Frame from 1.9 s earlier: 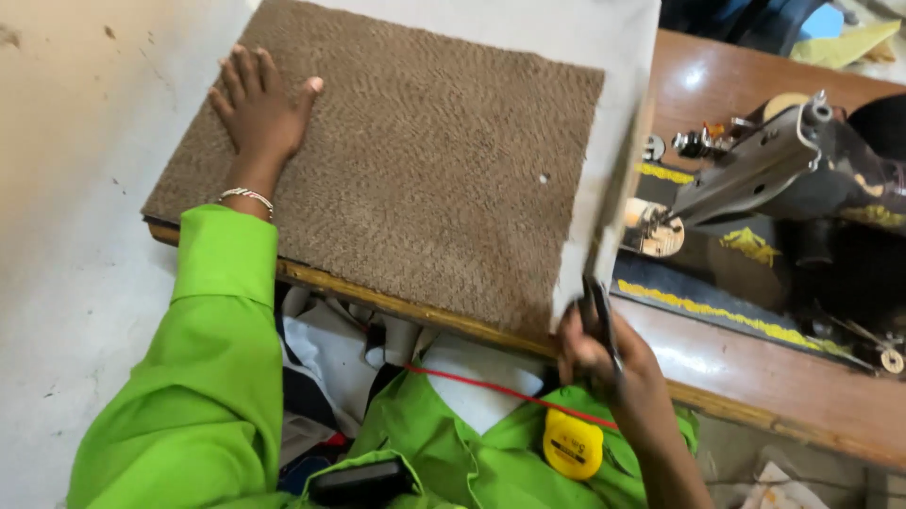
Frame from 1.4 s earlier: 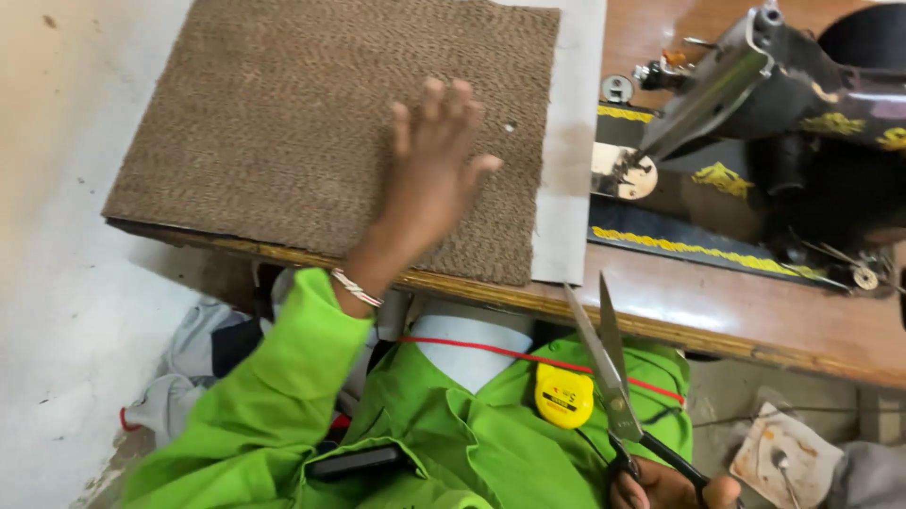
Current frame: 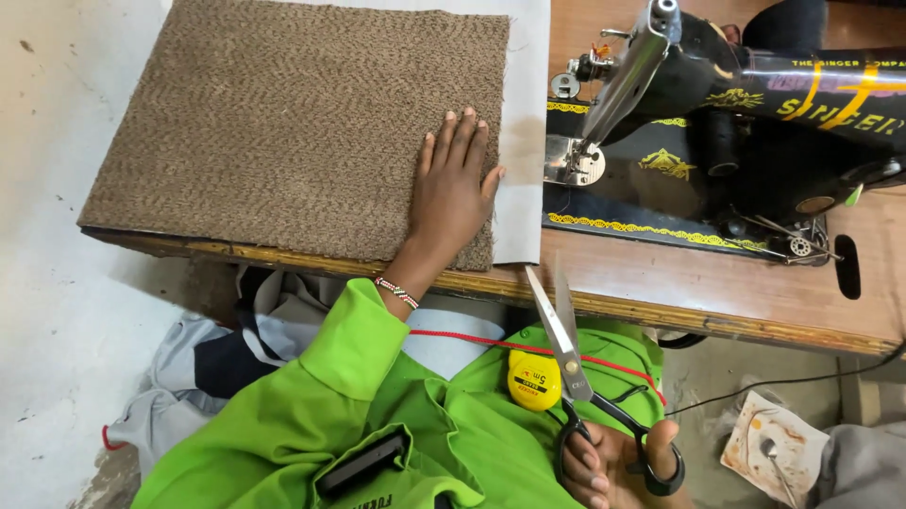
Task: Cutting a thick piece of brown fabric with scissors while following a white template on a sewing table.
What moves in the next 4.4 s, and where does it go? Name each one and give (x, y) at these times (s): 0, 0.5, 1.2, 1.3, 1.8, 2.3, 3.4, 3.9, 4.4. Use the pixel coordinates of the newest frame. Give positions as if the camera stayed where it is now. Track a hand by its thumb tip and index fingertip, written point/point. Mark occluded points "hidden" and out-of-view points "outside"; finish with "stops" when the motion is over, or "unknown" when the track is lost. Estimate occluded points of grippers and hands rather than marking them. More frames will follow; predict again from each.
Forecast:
large black-handled scissors: (572, 368) (569, 354) (540, 320) (536, 313) (533, 289) (532, 266) (503, 275) (518, 244) (520, 234)
thick brown fabric piece: (311, 134) (309, 132) (310, 133) (308, 133) (309, 134) (306, 129) (291, 150) stops
white template sheet with dark backing: (525, 106) (525, 106) (525, 106) (525, 106) (525, 106) (525, 106) (505, 124) stops
left hand: (501, 168)/(484, 125) (501, 167)/(484, 124) (501, 168)/(484, 125) (502, 168)/(484, 125) (501, 169)/(483, 126) (500, 170)/(484, 122) (464, 212)/(463, 163) stops
right hand: (667, 420)/(596, 464) (660, 413)/(584, 450) (564, 389)/(540, 407) (580, 384)/(530, 399) (553, 344)/(532, 368) (552, 296)/(525, 318) (515, 323)/(481, 340) (516, 287)/(512, 302) (566, 273)/(511, 310)

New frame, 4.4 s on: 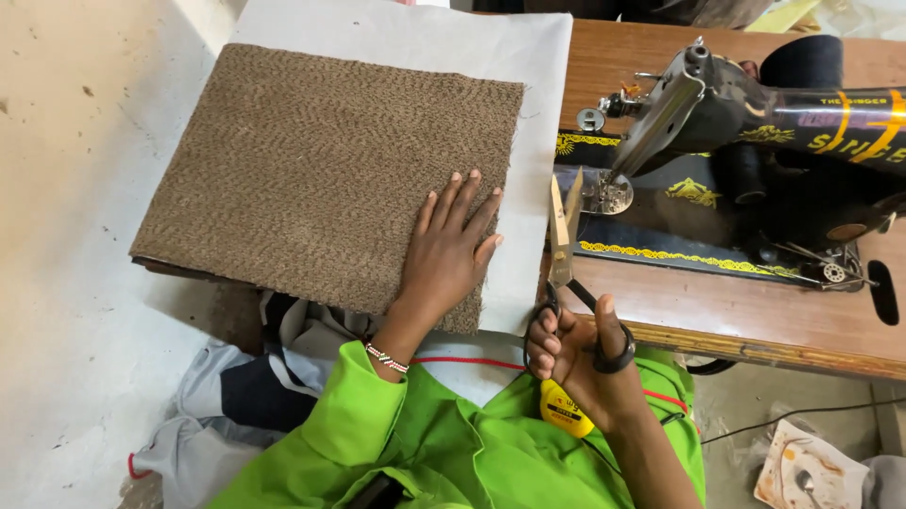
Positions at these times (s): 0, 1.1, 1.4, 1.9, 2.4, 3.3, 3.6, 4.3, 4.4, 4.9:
large black-handled scissors: (561, 257) (557, 200) (556, 195) (558, 150) (557, 115) (565, 60) (570, 43) (569, 49) (548, 85) (565, 175)
white template sheet with dark backing: (534, 148) (550, 117) (553, 113) (549, 95) (542, 62) (539, 25) (534, 24) (544, 36) stops
left hand: (500, 236)/(499, 190) (534, 127)/(523, 91) (535, 128)/(523, 91) (529, 130)/(522, 91) (530, 127)/(521, 89) (520, 124)/(521, 92) (509, 125)/(516, 89) (521, 120)/(496, 82) (520, 121)/(496, 88) (506, 117)/(484, 79)
right hand: (608, 295)/(553, 332) (576, 231)/(540, 257) (586, 223)/(540, 249) (575, 182)/(546, 208) (579, 132)/(545, 158) (583, 65)/(554, 94) (603, 48)/(550, 82) (537, 86)/(545, 113) (536, 137)/(533, 175) (557, 225)/(557, 241)

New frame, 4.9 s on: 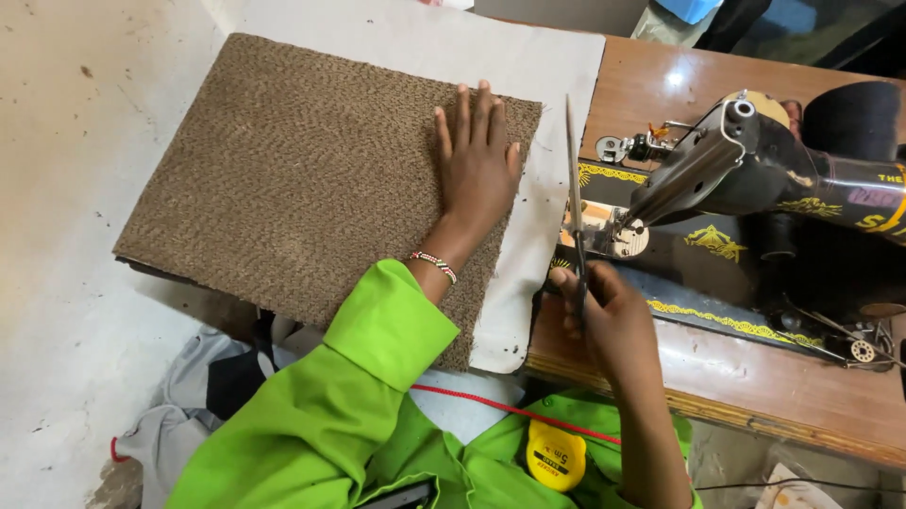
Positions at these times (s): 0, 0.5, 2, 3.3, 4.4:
large black-handled scissors: (576, 221) (552, 176) (456, 161) (571, 405) (574, 478)
thick brown fabric piece: (333, 191) (339, 191) (345, 149) (350, 164) (350, 164)
white template sheet with dark backing: (559, 99) (559, 99) (527, 106) (535, 205) (522, 224)
left hand: (520, 144)/(500, 100) (431, 123)/(433, 101) (310, 34)/(317, 22) (427, 371)/(459, 391) (448, 371)/(464, 375)
right hand: (562, 274)/(561, 291) (559, 232)/(571, 226) (497, 222)/(505, 200) outside/(565, 477) outside

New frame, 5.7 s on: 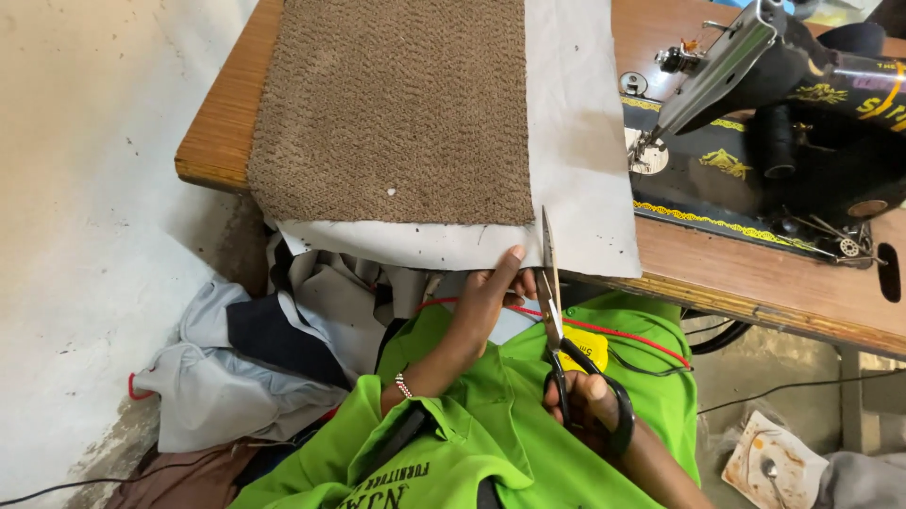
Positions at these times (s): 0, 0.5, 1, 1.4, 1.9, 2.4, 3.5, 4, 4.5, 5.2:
large black-handled scissors: (552, 318) (551, 323) (542, 288) (544, 300) (540, 257) (542, 260) (545, 207) (544, 159) (541, 162) (547, 178)
white template sheet with dark backing: (575, 120) (574, 118) (574, 113) (577, 113) (581, 105) (589, 111) (581, 114) (584, 105) (582, 98) (583, 106)
left hand: (519, 249)/(531, 289) (518, 251)/(527, 292) (517, 251)/(526, 292) (516, 255)/(522, 299) (519, 253)/(514, 299) (534, 284)/(509, 333) (530, 116)/(524, 80) (528, 101)/(525, 76) (529, 107)/(525, 81) (529, 110)/(525, 86)
right hand: (595, 380)/(551, 400) (575, 383)/(558, 410) (567, 335)/(531, 356) (549, 341)/(542, 370) (551, 298)/(528, 324) (548, 300)/(536, 325) (558, 233)/(538, 266) (567, 176)/(531, 225) (555, 180)/(530, 218) (567, 192)/(534, 238)

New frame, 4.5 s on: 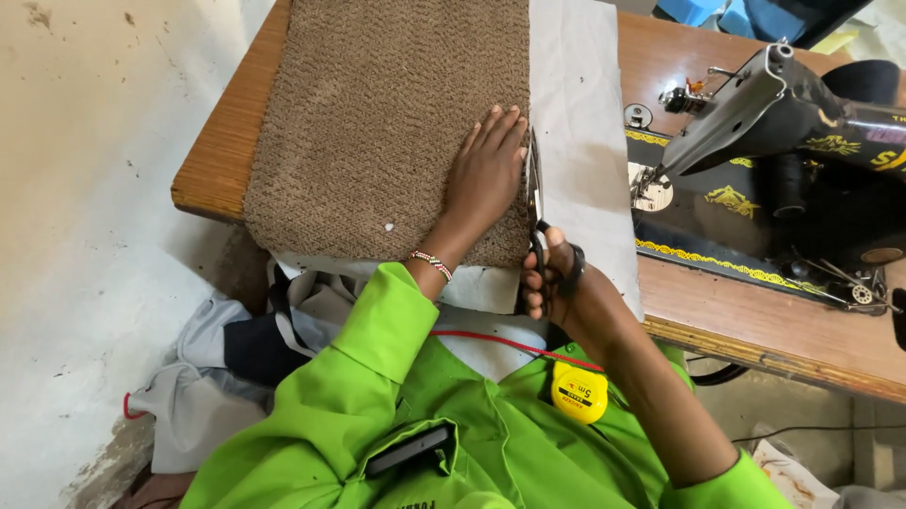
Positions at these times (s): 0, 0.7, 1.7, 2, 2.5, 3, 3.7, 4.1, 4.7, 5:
large black-handled scissors: (537, 209) (542, 226) (536, 171) (535, 146) (540, 150) (545, 123) (542, 110) (541, 79) (536, 167) (521, 275)
thick brown fabric piece: (399, 113) (400, 118) (399, 113) (401, 112) (402, 109) (400, 104) (403, 110) (407, 110) (398, 153) (409, 171)
white template sheet with dark backing: (580, 141) (582, 150) (580, 136) (582, 128) (583, 128) (585, 105) (587, 107) (592, 91) (592, 159) (610, 183)
left hand: (527, 148)/(524, 120) (527, 151)/(524, 125) (521, 144)/(523, 115) (518, 139)/(511, 99) (515, 127)/(514, 127) (516, 69)/(503, 33) (525, 74)/(508, 32) (518, 66)/(499, 16) (512, 141)/(490, 92) (503, 234)/(488, 176)
right hand: (550, 230)/(524, 265) (562, 244)/(528, 286) (557, 174)/(524, 225) (552, 146)/(532, 198) (546, 159)/(537, 196) (566, 127)/(535, 184) (553, 108)/(533, 155) (549, 83)/(535, 130) (534, 189)/(516, 221) (529, 319)/(495, 338)

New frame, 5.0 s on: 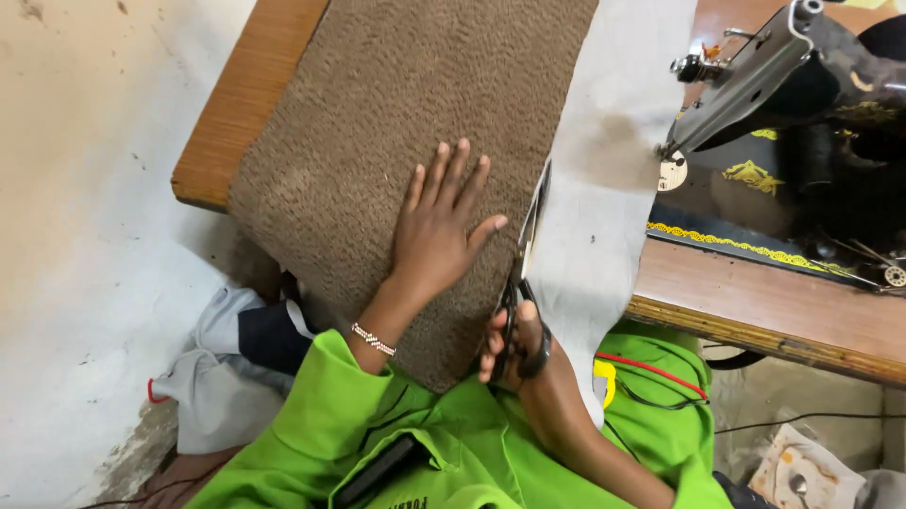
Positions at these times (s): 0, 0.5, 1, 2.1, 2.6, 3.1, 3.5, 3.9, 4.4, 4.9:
large black-handled scissors: (521, 262) (522, 274) (532, 230) (538, 187) (559, 178) (546, 203) (553, 153) (550, 149) (563, 115) (564, 121)
thick brown fabric piece: (403, 156) (409, 150) (410, 155) (411, 151) (410, 150) (411, 149) (414, 147) (415, 146) (414, 144) (418, 140)
white template sheet with dark backing: (609, 163) (606, 162) (608, 164) (608, 166) (618, 162) (612, 165) (618, 144) (618, 145) (633, 117) (626, 123)
left hand: (503, 218)/(485, 157) (543, 131)/(529, 79) (549, 135)/(529, 82) (550, 131)/(534, 78) (548, 135)/(536, 86) (546, 134)/(538, 88) (549, 130)/(538, 88) (547, 132)/(538, 92) (544, 129)/(537, 90) (527, 82)/(535, 72)
right hand: (529, 307)/(494, 326) (530, 325)/(493, 338) (542, 261)/(501, 294) (538, 210)/(519, 243) (579, 200)/(533, 241) (564, 224)/(521, 264) (575, 163)/(535, 201) (557, 167)/(530, 197) (594, 111)/(544, 163) (572, 122)/(544, 161)

